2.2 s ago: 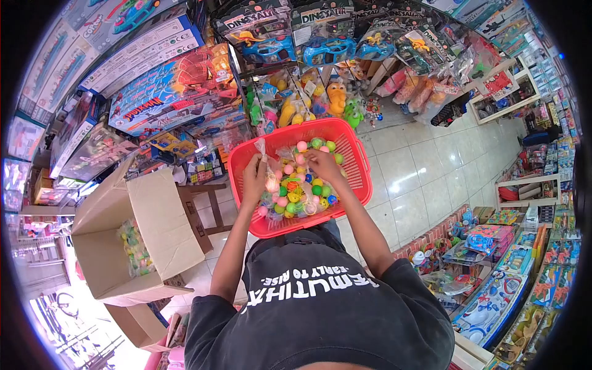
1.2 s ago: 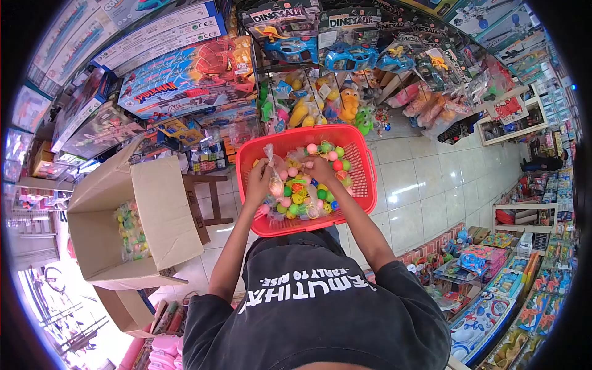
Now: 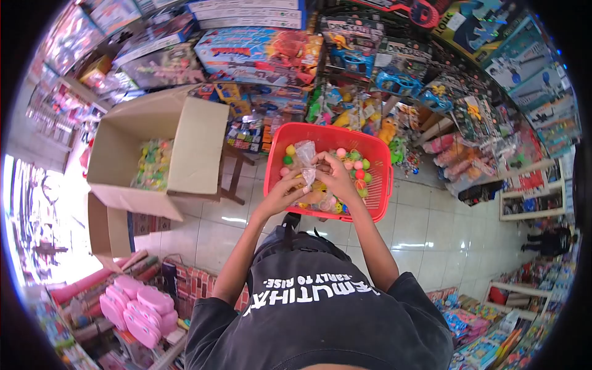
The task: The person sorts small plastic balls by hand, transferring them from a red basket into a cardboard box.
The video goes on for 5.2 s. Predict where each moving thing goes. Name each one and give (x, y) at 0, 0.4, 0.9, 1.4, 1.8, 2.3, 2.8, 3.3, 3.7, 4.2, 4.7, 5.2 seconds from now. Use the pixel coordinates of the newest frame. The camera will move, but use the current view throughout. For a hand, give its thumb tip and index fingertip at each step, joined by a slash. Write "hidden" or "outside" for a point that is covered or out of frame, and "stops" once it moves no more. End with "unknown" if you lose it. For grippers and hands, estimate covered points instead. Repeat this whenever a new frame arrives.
clear bag of peach-pink balls: (304, 196) (281, 249) (228, 275) (160, 271) (124, 259) (101, 197) (120, 145) (132, 140) (144, 141) (145, 135) (163, 138) (169, 138)
clear bag of yellow balls: (314, 188) (281, 232) (227, 255) (156, 256) (126, 235) (127, 146) (157, 134) (194, 145) (204, 150) stops
left hand: (307, 191)/(309, 187) (274, 234)/(277, 233) (220, 259)/(224, 255) (156, 255)/(160, 244) (120, 246)/(126, 238) (96, 189)/(101, 186) (119, 130)/(123, 132) (136, 126)/(139, 131) (148, 132)/(150, 136) (147, 127)/(151, 132) (164, 130)/(168, 134) (167, 127)/(174, 130)
right hand: (313, 173)/(313, 165) (279, 223)/(269, 190) (226, 250)/(221, 242) (160, 252)/(158, 245) (134, 224)/(134, 218) (139, 138)/(140, 135) (163, 134)/(162, 126) (193, 142)/(194, 140) (207, 143)/(207, 138) (208, 153)/(211, 138) (187, 142)/(195, 136) (172, 141)/(182, 135)

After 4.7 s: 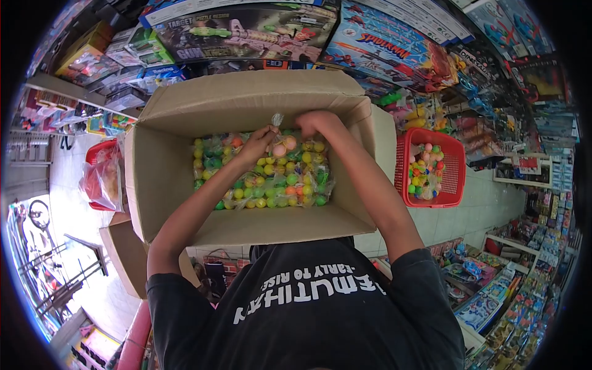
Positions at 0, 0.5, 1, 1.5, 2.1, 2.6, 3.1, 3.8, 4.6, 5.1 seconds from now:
clear bag of peach-pink balls: (284, 145) (298, 146) (314, 134) (314, 141) (311, 138) (310, 141) (312, 140) (318, 145) stops
left hand: (276, 130)/(280, 135) (292, 128)/(297, 132) (310, 142)/(308, 130) (310, 156)/(315, 150) (302, 147)/(306, 139) (305, 151)/(309, 132) (308, 154)/(310, 134) (272, 235)/(283, 213) (300, 234)/(299, 230) (329, 237)/(326, 234)
right hand: (312, 145)/(310, 135) (296, 147)/(299, 135) (328, 141)/(332, 145) (323, 133)/(323, 129) (319, 141)/(316, 137) (316, 148)/(307, 137) (316, 137)/(317, 130) (341, 248)/(336, 241) (337, 249)/(336, 249) (356, 266)/(354, 266)

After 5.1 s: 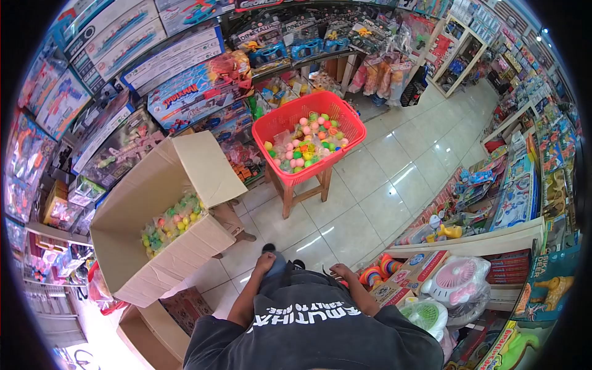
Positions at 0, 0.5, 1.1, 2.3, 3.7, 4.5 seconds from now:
clear bag with pink and green balls: hidden hidden hidden (315, 122) (301, 112) (290, 125)
left hand: (274, 256)/(273, 256) (299, 202)/(300, 199) (303, 129)/(303, 126) (317, 125)/(308, 114) (303, 115)/(298, 112) (283, 120)/(286, 122)
right hand: (329, 269)/(330, 270) (335, 223)/(332, 224) (333, 119)/(329, 122) (325, 119)/(324, 121) (309, 107)/(305, 105) (307, 124)/(304, 122)

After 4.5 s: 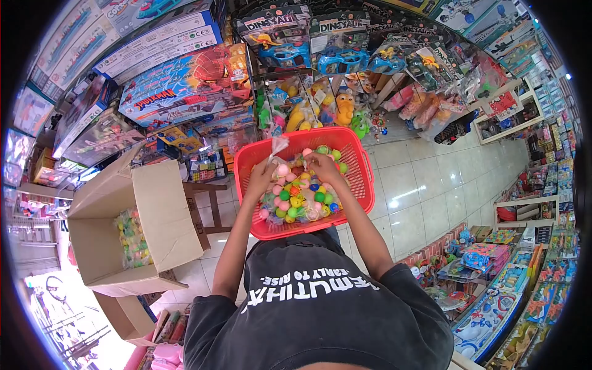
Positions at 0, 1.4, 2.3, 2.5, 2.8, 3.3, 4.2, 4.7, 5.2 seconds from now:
clear bag with pink and green balls: (282, 169) (290, 178) (296, 217) (299, 239) (295, 263) (276, 276) (171, 332) (126, 316) (92, 262)
clear bag of yellow and patterned balls: hidden (312, 183) (306, 241) (310, 268) (308, 292) (286, 307) (169, 330) (122, 321) (93, 246)
left hand: (275, 162)/(279, 162) (280, 173)/(284, 168) (298, 217)/(300, 211) (297, 240)/(300, 235) (293, 264)/(297, 258) (273, 279)/(273, 274) (160, 329)/(166, 326) (116, 313)/(120, 311) (85, 258)/(89, 258)
right hand: (308, 165)/(307, 159) (311, 176)/(318, 174) (314, 235)/(311, 223) (315, 251)/(313, 243) (312, 277)/(304, 269) (297, 291)/(292, 283) (175, 316)/(175, 310) (130, 304)/(130, 298) (106, 232)/(108, 228)

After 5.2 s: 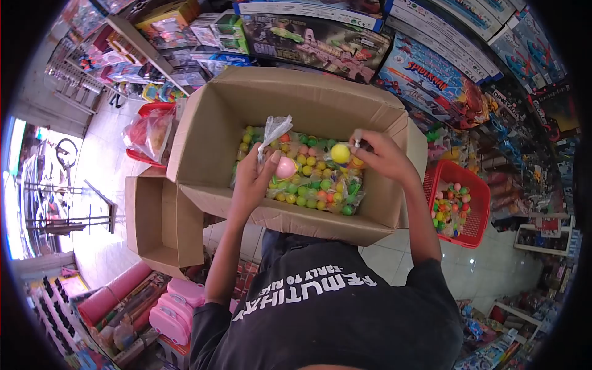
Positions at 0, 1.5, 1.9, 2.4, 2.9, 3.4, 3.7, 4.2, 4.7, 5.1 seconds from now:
clear bag with pink and green balls: (284, 167) (298, 148) (299, 152) (305, 158) (325, 163) (328, 186) (323, 194) (320, 191) (318, 189) (322, 193)
clear bag of yellow and patterned balls: (346, 155) (322, 202) stops
left hand: (277, 155)/(272, 157) (300, 143)/(305, 144) (301, 147)/(307, 146) (305, 161)/(309, 151) (324, 164)/(318, 150) (318, 188)/(323, 177) (310, 197)/(317, 190) (311, 192)/(319, 190) (306, 191)/(321, 184) (275, 182)/(288, 164)
right hand: (356, 150)/(357, 147) (328, 208)/(325, 200) (324, 208)/(321, 199) (322, 179)/(323, 177) (322, 159)/(318, 152) (329, 185)/(330, 184) (328, 195)/(328, 194) (332, 195)/(333, 187) (333, 193)/(334, 187) (327, 176)/(328, 163)

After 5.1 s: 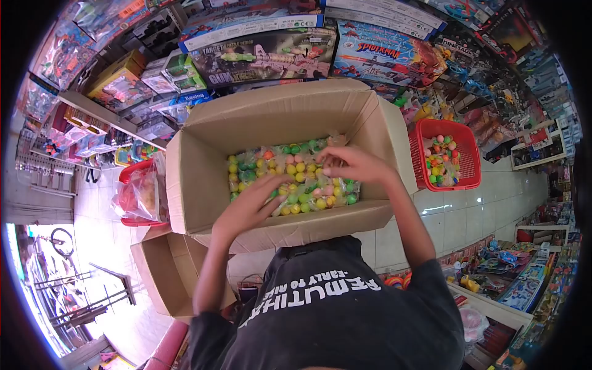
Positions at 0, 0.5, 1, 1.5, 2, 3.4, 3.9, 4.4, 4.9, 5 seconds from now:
clear bag with light green balls: hidden hidden hidden hidden hidden (449, 160) (452, 162) (465, 157) (467, 149) (465, 149)
left hand: (283, 199)/(289, 178) (283, 267)/(286, 261) (299, 248)/(298, 247) (352, 233)/(347, 234) (442, 215)/(439, 214) (449, 163)/(448, 157) (451, 166)/(449, 161) (471, 164)/(468, 153) (469, 145)/(466, 146) (467, 145)/(463, 147)
right hand: (327, 175)/(322, 164) (337, 269)/(332, 268) (364, 260)/(362, 260) (395, 258)/(392, 259) (424, 242)/(420, 241) (453, 166)/(457, 158) (457, 162)/(462, 159) (472, 156)/(468, 156) (475, 147)/(469, 147) (474, 147)/(468, 147)

